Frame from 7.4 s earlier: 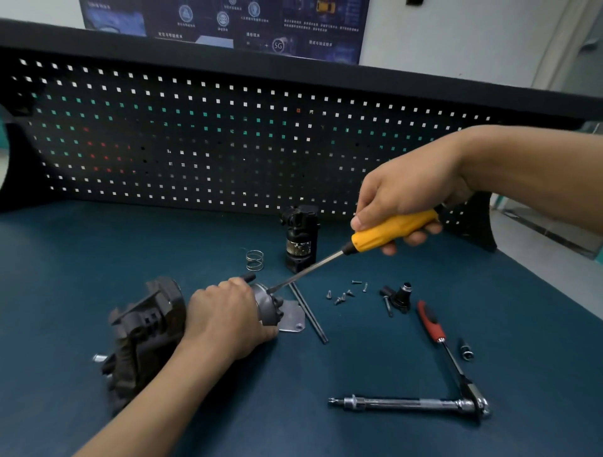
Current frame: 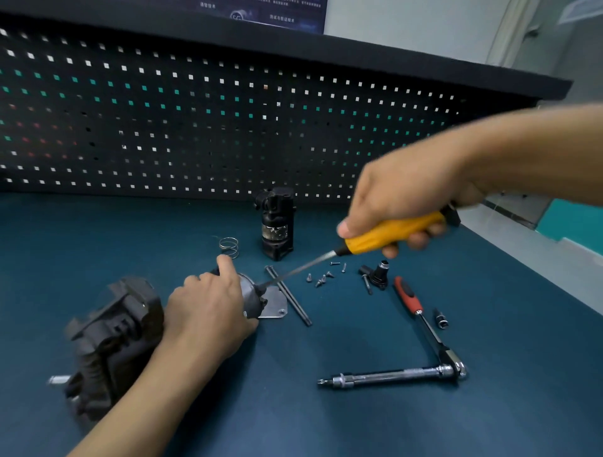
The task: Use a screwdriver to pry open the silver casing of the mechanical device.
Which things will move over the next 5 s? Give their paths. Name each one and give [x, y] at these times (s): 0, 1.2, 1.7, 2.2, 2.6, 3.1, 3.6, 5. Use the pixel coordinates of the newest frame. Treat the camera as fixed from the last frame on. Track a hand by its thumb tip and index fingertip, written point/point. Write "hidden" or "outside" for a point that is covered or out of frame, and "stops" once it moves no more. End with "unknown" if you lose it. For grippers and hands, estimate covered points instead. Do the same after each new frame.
yellow-handled flat screwdriver: [349, 247] [352, 279] [354, 262] [357, 277] [317, 320] [341, 297] [330, 277] [352, 257]
mechanical device with silver casing and black head: [158, 335] [159, 330] [158, 333] [157, 332] [161, 331] [159, 332] [157, 329] [136, 346]
left hand: [259, 308]/[226, 273] [253, 325]/[214, 268] [242, 312]/[215, 252] [242, 314]/[211, 255] [239, 311]/[205, 248] [243, 314]/[203, 247] [236, 308]/[201, 244] [225, 328]/[208, 254]
right hand: [336, 234]/[368, 247] [333, 259]/[376, 280] [336, 256]/[377, 265] [340, 265]/[379, 281] [318, 333]/[338, 347] [347, 296]/[385, 311] [327, 272]/[383, 282] [355, 262]/[416, 294]

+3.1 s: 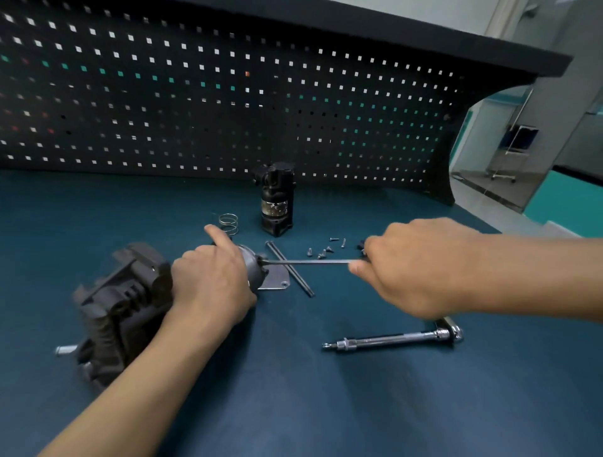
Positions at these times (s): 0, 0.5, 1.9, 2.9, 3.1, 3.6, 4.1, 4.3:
yellow-handled flat screwdriver: [347, 262] [335, 246] [356, 226] [371, 331] [360, 335] [354, 332] [351, 320] [352, 324]
mechanical device with silver casing and black head: [165, 302] [162, 299] [143, 313] [164, 339] [160, 314] [163, 306] [167, 319] [167, 319]
left hand: [247, 285]/[205, 219] [240, 280]/[203, 216] [230, 298]/[211, 226] [226, 330]/[193, 285] [224, 317]/[194, 282] [228, 303]/[200, 278] [230, 306]/[192, 273] [229, 302]/[190, 269]
right hand: [353, 261]/[390, 274] [333, 239]/[386, 250] [360, 230]/[417, 260] [371, 345]/[404, 359] [360, 349]/[392, 361] [353, 342]/[383, 359] [350, 330]/[381, 346] [351, 334]/[383, 350]

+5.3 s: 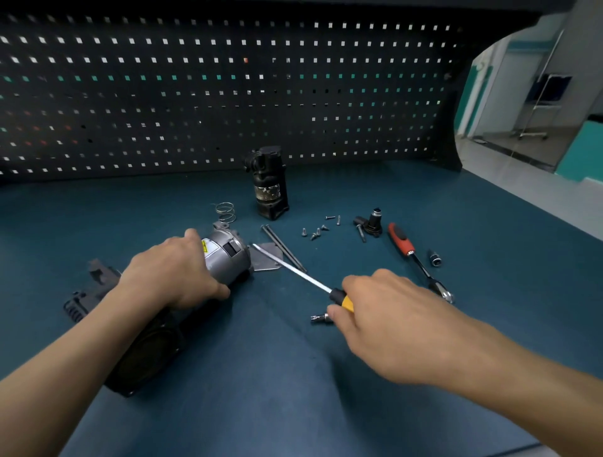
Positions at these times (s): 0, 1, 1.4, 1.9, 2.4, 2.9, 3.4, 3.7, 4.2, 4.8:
yellow-handled flat screwdriver: [328, 290] [334, 274] [333, 269] [320, 270] [330, 218] [301, 308] [333, 263] [323, 241] [303, 307] [288, 294]
mechanical device with silver casing and black head: [171, 313] [171, 315] [171, 315] [170, 318] [166, 322] [165, 317] [160, 315] [154, 301] [148, 278] [141, 259]
left hand: [231, 290]/[193, 257] [231, 289]/[193, 256] [231, 289]/[193, 256] [232, 288]/[195, 258] [232, 286]/[194, 260] [230, 286]/[191, 258] [226, 290]/[190, 259] [211, 281]/[180, 254] [203, 264]/[188, 255] [195, 251]/[181, 255]
right hand: [324, 303]/[358, 319] [335, 276]/[370, 292] [331, 274]/[371, 286] [340, 282]/[354, 290] [322, 223]/[364, 223] [303, 343]/[316, 346] [332, 267]/[358, 268] [314, 244]/[354, 254] [298, 310]/[323, 329] [283, 297]/[302, 314]

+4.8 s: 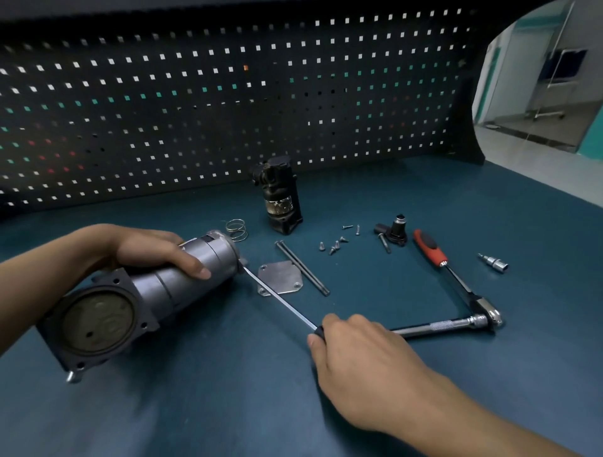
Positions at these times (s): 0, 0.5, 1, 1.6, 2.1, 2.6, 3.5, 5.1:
yellow-handled flat screwdriver: [313, 327] [308, 325] [319, 288] [322, 275] [326, 276] [344, 220] [301, 211] hidden
mechanical device with silver casing and black head: [149, 296] [144, 297] [145, 293] [147, 294] [150, 300] [156, 332] [164, 334] [192, 328]
left hand: [205, 283]/[192, 285] [200, 283]/[198, 277] [197, 280]/[197, 276] [200, 277]/[199, 274] [206, 282]/[199, 272] [231, 302]/[194, 270] [213, 294]/[197, 268] [230, 282]/[215, 269]
right hand: [307, 331]/[330, 350] [303, 333]/[322, 349] [316, 286]/[348, 299] [316, 273]/[345, 280] [319, 274]/[358, 290] [353, 222]/[396, 227] [308, 199]/[360, 201] unknown

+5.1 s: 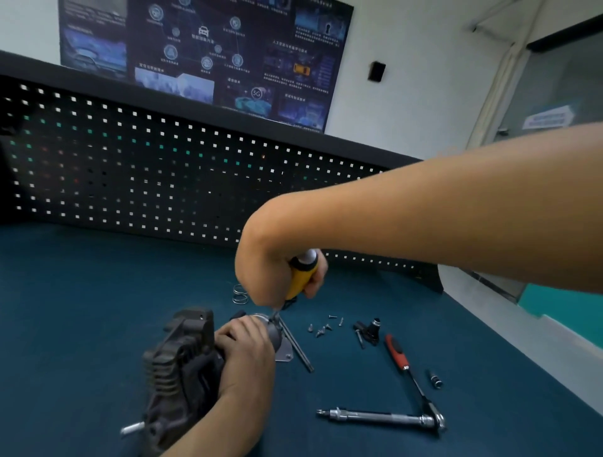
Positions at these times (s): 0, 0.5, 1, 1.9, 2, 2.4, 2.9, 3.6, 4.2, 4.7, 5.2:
yellow-handled flat screwdriver: hidden [337, 290] [317, 305] [295, 306] [306, 337] [303, 336] [281, 325] [320, 333] [297, 360] [310, 332] [296, 346]
mechanical device with silver casing and black head: [205, 369] [206, 377] [208, 383] [185, 366] [187, 367] [174, 364] [168, 358] [171, 360] [180, 364] [167, 360] [169, 359]
left hand: [249, 337]/[236, 322] [243, 342]/[234, 327] [244, 351]/[236, 336] [273, 353]/[234, 328] [270, 352]/[233, 324] [262, 355]/[218, 329] [261, 347]/[221, 324] [263, 349]/[220, 326] [262, 356]/[213, 326] [257, 349]/[212, 320] [254, 346]/[211, 316]

